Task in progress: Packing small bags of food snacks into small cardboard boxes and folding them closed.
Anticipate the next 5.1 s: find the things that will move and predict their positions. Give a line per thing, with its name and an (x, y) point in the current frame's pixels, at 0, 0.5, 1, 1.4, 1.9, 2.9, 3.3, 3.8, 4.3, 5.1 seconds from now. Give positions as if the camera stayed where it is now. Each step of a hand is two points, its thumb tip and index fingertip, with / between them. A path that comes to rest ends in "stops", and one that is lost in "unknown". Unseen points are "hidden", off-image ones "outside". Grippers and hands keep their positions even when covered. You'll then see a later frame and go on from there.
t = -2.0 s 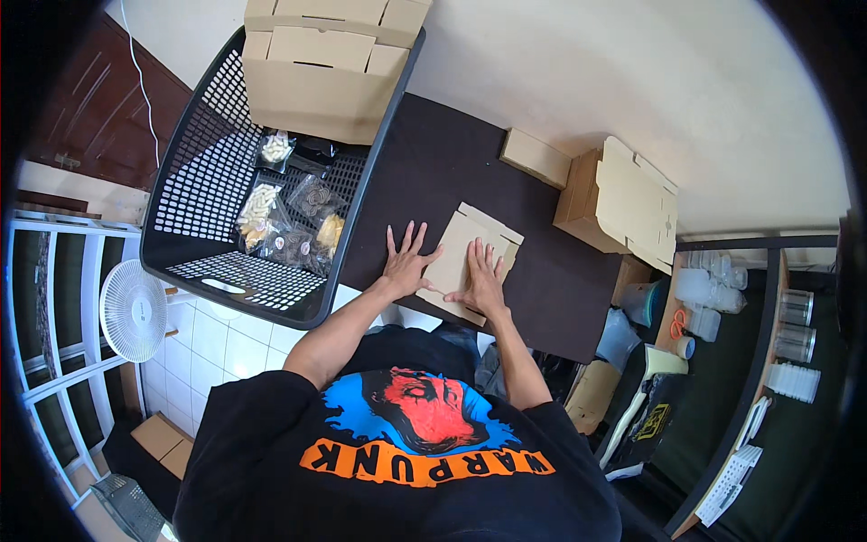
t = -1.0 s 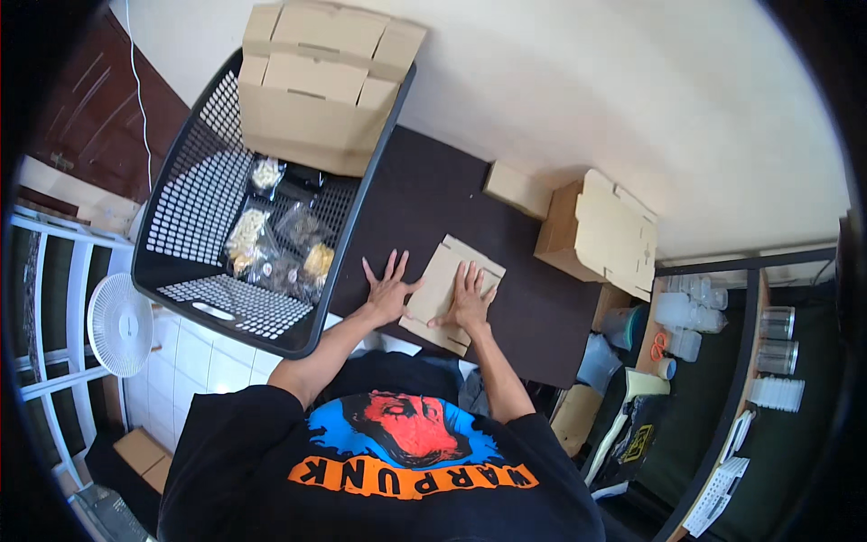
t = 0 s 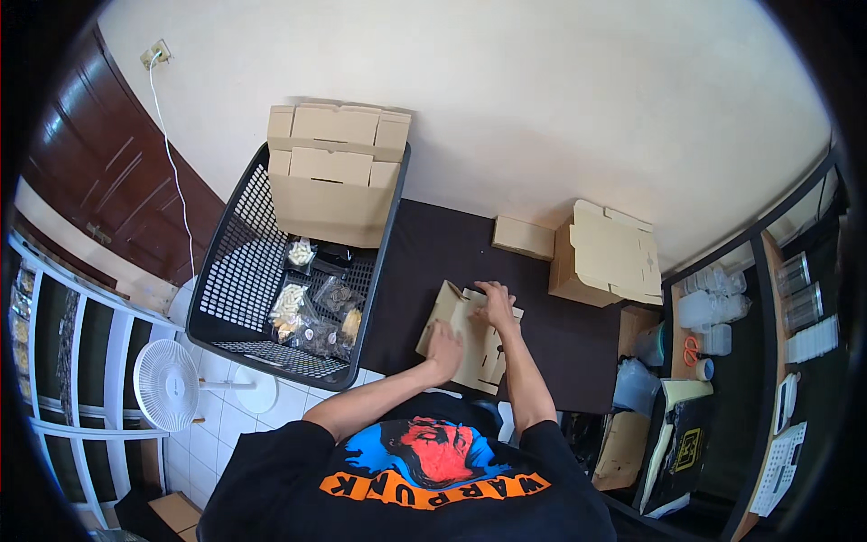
left hand: (456, 353)/(459, 330) (465, 370)/(472, 334) (463, 373)/(479, 316) (456, 377)/(479, 322) (456, 377)/(467, 316) (448, 381)/(461, 359) (452, 362)/(453, 318) (451, 364)/(450, 315) (446, 366)/(442, 334) (444, 380)/(449, 367)
right hand: (478, 309)/(482, 283) (489, 313)/(490, 298) (485, 331)/(487, 311) (497, 336)/(505, 320) (486, 334)/(492, 313) (474, 381)/(477, 365) (477, 376)/(506, 338) (465, 379)/(507, 340) (480, 395)/(509, 370) (493, 381)/(503, 378)

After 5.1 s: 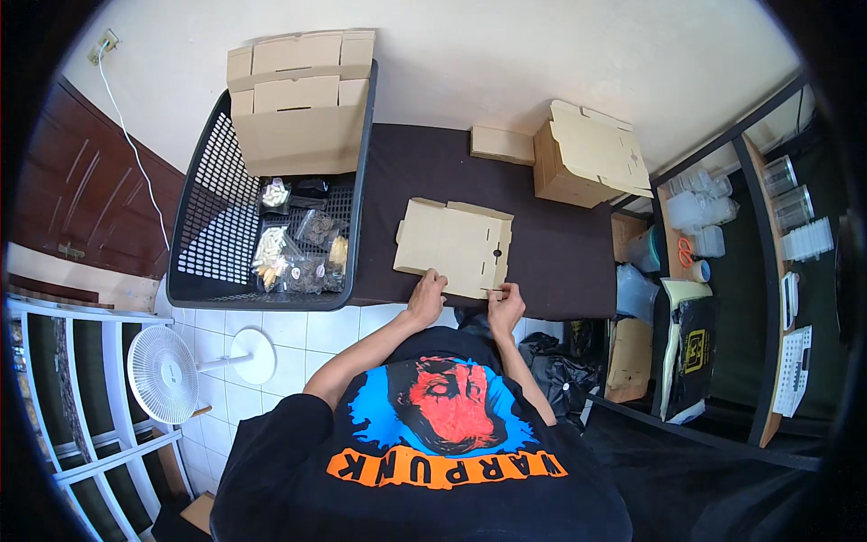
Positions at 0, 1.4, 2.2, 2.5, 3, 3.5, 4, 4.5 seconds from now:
left hand: (443, 298)/(445, 283) (453, 295)/(460, 279) (460, 286)/(453, 269) (460, 286)/(457, 236) (456, 286)/(456, 235) (458, 289)/(458, 237) (451, 277)/(457, 226) (451, 279)/(462, 211)
right hand: (492, 292)/(502, 287) (474, 301)/(474, 293) (472, 288)/(486, 262) (477, 286)/(488, 247) (498, 229)/(500, 221) (499, 218)/(501, 215) (495, 212)/(492, 201) (482, 220)/(480, 206)

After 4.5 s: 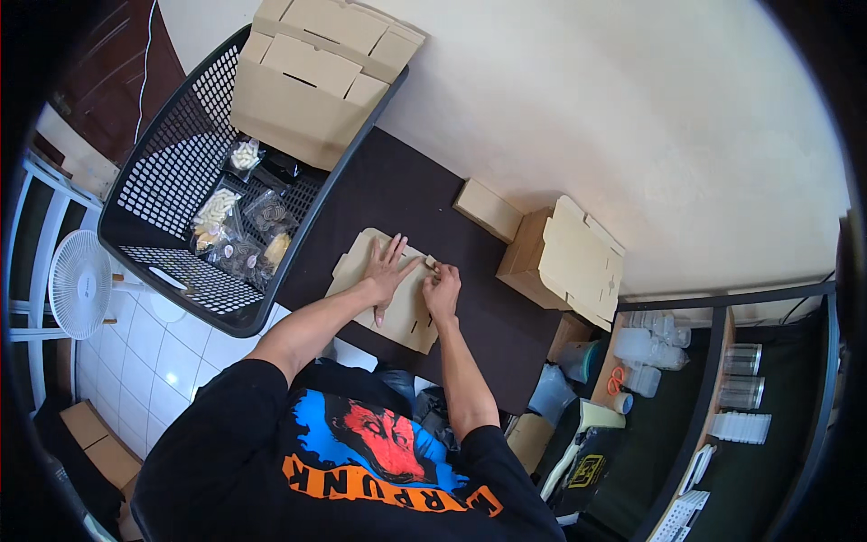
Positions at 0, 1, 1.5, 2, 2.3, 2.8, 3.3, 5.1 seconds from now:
left hand: (376, 320)/(415, 258) (373, 323)/(418, 265) (374, 324)/(410, 264) (377, 321)/(396, 264) (371, 323)/(405, 262) (373, 325)/(410, 266) (380, 338)/(413, 270) (370, 327)/(406, 262)
right hand: (431, 275)/(436, 260) (431, 270)/(437, 263) (430, 274)/(432, 271) (431, 272)/(434, 268) (429, 273)/(431, 270) (389, 331)/(431, 279) (391, 342)/(415, 276) (402, 343)/(424, 278)

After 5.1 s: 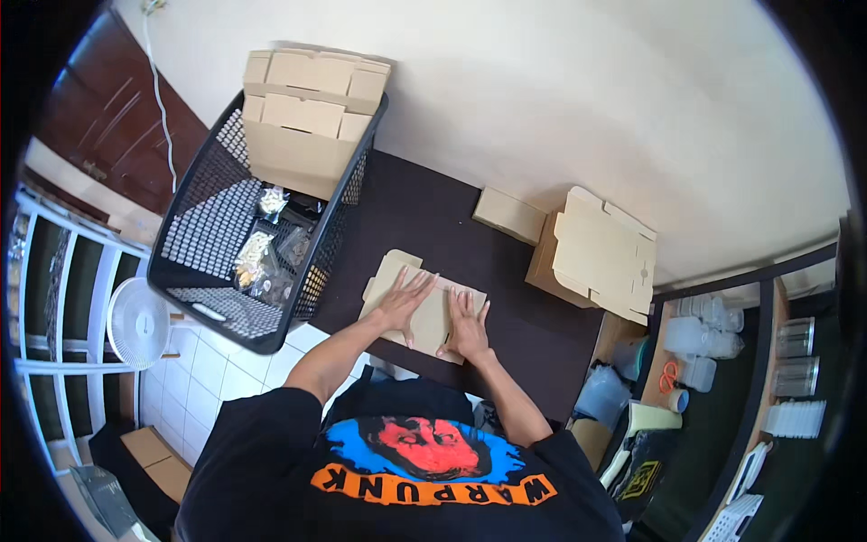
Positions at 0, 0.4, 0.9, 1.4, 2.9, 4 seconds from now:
small brown cardboard folding box: (424, 306) (420, 305) (423, 303) (444, 278) (451, 286) (437, 291)
left hand: (408, 341)/(435, 275) (399, 349)/(372, 324) (429, 344)/(422, 349) (390, 317)/(383, 297) (404, 319)/(403, 318) (399, 309)/(404, 309)
right hand: (441, 354)/(456, 290) (496, 293)/(504, 290) (468, 280)/(471, 276) (476, 341)/(483, 342) (441, 339)/(448, 336) (440, 341)/(453, 328)

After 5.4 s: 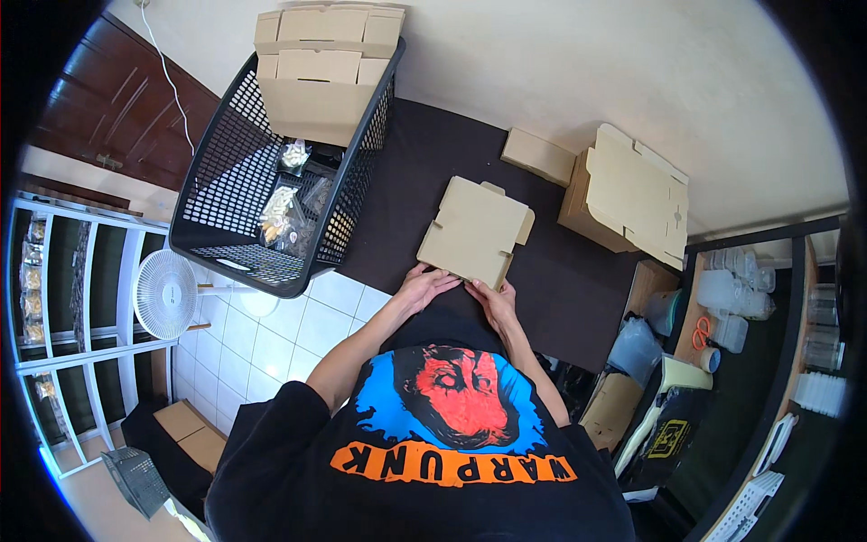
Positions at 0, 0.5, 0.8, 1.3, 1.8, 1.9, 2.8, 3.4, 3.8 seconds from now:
left hand: (445, 270)/(446, 256) (446, 267)/(448, 253) (446, 268)/(448, 254) (450, 265)/(443, 252) (451, 270)/(437, 250) (450, 266)/(437, 249) (453, 266)/(442, 249) (457, 271)/(452, 275) (373, 304)/(387, 290)
right hand: (476, 280)/(479, 270) (474, 281)/(478, 270) (472, 279)/(477, 269) (461, 273)/(496, 263) (460, 269)/(493, 230) (456, 268)/(486, 238) (461, 269)/(482, 258) (467, 273)/(484, 258) (491, 282)/(500, 275)

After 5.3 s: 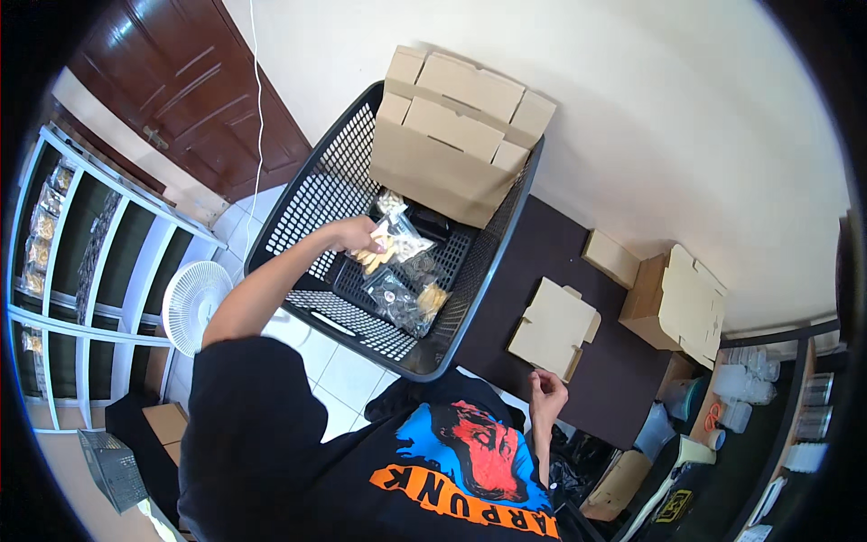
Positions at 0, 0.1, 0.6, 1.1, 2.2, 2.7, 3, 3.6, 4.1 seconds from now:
clear bag of yellow snack sticks: (381, 249) (396, 233) (551, 348) (572, 373) (551, 373) (545, 361) (547, 364) (552, 358) (552, 358)
left hand: (380, 258)/(377, 251) (395, 249)/(397, 237) (550, 367)/(557, 339) (581, 380)/(578, 361) (560, 377)/(559, 360) (555, 353)/(555, 348) (561, 360)/(560, 347) (562, 365)/(563, 348) (563, 370)/(563, 349)
right hand: (536, 372)/(537, 371) (536, 361)/(537, 358) (552, 371)/(565, 345) (579, 386)/(587, 369) (578, 378)/(580, 369) (563, 373)/(566, 367) (561, 372)/(564, 366) (561, 381)/(576, 364) (556, 381)/(567, 373)

